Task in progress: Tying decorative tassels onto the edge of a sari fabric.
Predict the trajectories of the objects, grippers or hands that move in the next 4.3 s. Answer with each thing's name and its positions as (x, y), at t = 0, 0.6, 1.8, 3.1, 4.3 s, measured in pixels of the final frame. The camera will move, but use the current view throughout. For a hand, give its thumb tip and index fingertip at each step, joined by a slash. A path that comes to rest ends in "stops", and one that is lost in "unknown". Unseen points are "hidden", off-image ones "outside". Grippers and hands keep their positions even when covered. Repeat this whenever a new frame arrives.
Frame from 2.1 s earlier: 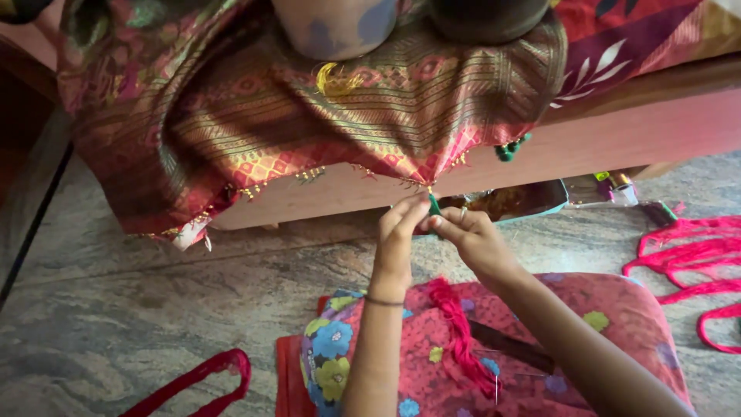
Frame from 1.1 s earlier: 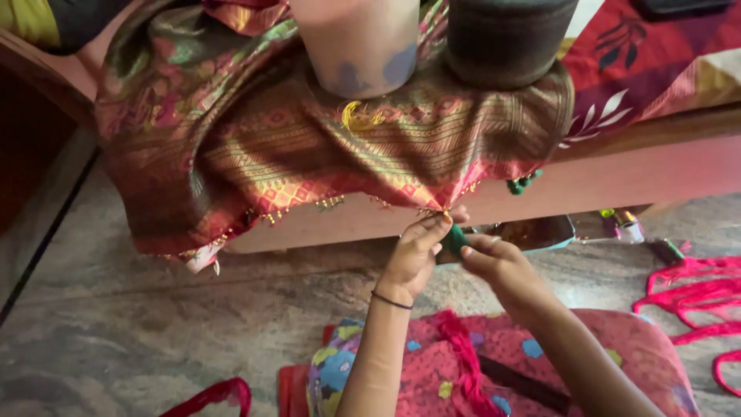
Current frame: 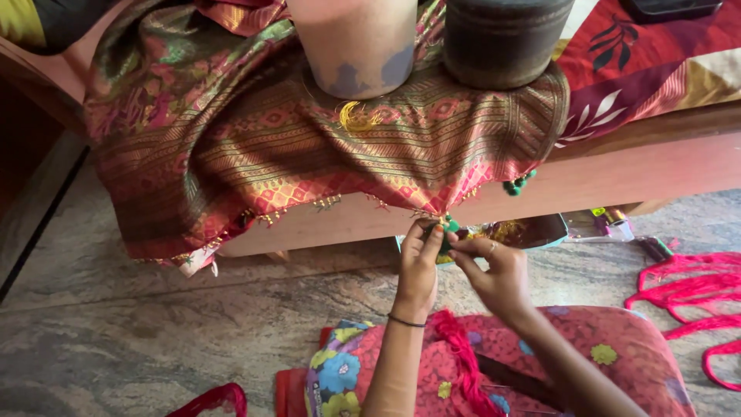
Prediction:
dark metal scissors: (530, 387) (530, 387) (530, 387) (459, 245) outside
left hand: (439, 229)/(444, 225) (438, 235)/(446, 232) (442, 224)/(455, 219) (443, 255)/(448, 264) (442, 254)/(451, 261)
right hand: (458, 251)/(459, 240) (478, 205)/(473, 208) (450, 242)/(440, 247) (473, 253)/(460, 242) outside/(734, 350)

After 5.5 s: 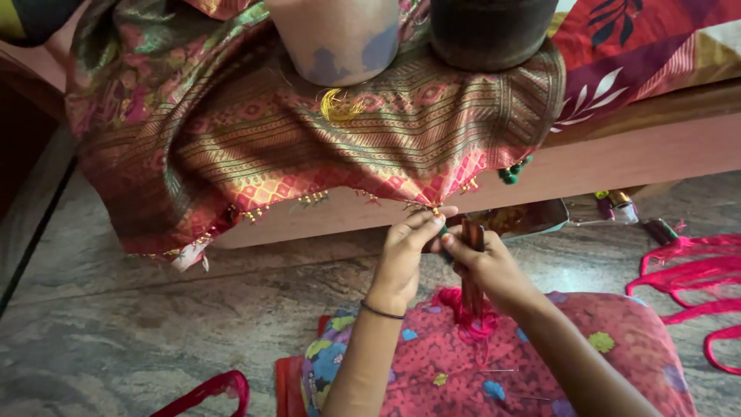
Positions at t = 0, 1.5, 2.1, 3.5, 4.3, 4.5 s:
dark brown comb: (472, 269) (474, 239) (469, 233) (512, 223) (545, 409) (545, 409)
left hand: (439, 221)/(453, 213) (439, 209)/(456, 206) (432, 209)/(449, 208) (441, 211)/(454, 201) (446, 237)/(457, 240) (449, 248)/(463, 251)
right hand: (447, 242)/(441, 251) (475, 240)/(469, 249) (490, 236)/(465, 220) (481, 204)/(461, 206) (481, 315)/(480, 308) (456, 227)/(449, 224)

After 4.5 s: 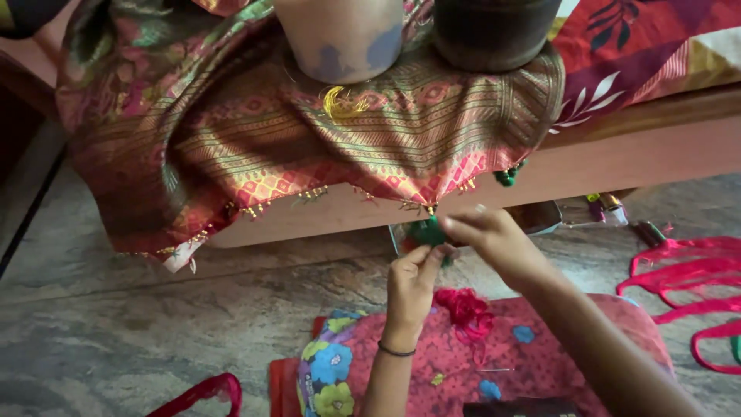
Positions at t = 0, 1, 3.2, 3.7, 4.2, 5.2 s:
left hand: (440, 248)/(454, 252) (428, 223)/(440, 219) (435, 220)/(435, 219) (434, 218)/(440, 222) (427, 226)/(436, 223) (426, 225)/(432, 226)
right hand: (448, 228)/(440, 225) (434, 239)/(424, 251) unknown

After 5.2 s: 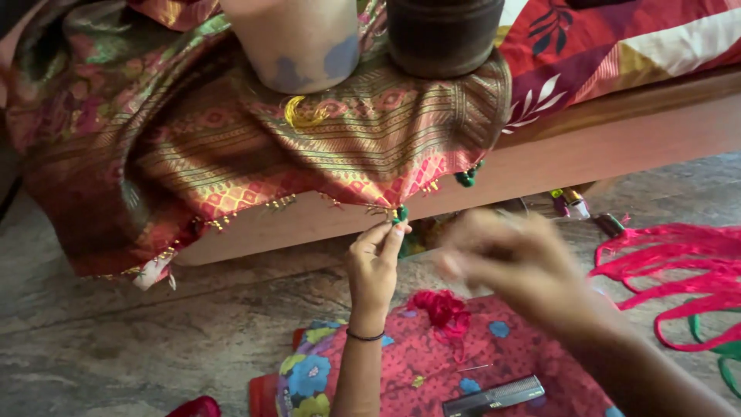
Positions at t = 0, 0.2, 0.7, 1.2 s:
green thread tassel: (401, 228) (401, 236) (397, 225) (387, 241)
right hand: (446, 266)/(448, 269) (412, 226)/(407, 227) (410, 202)/(408, 197) (384, 212)/(366, 200)

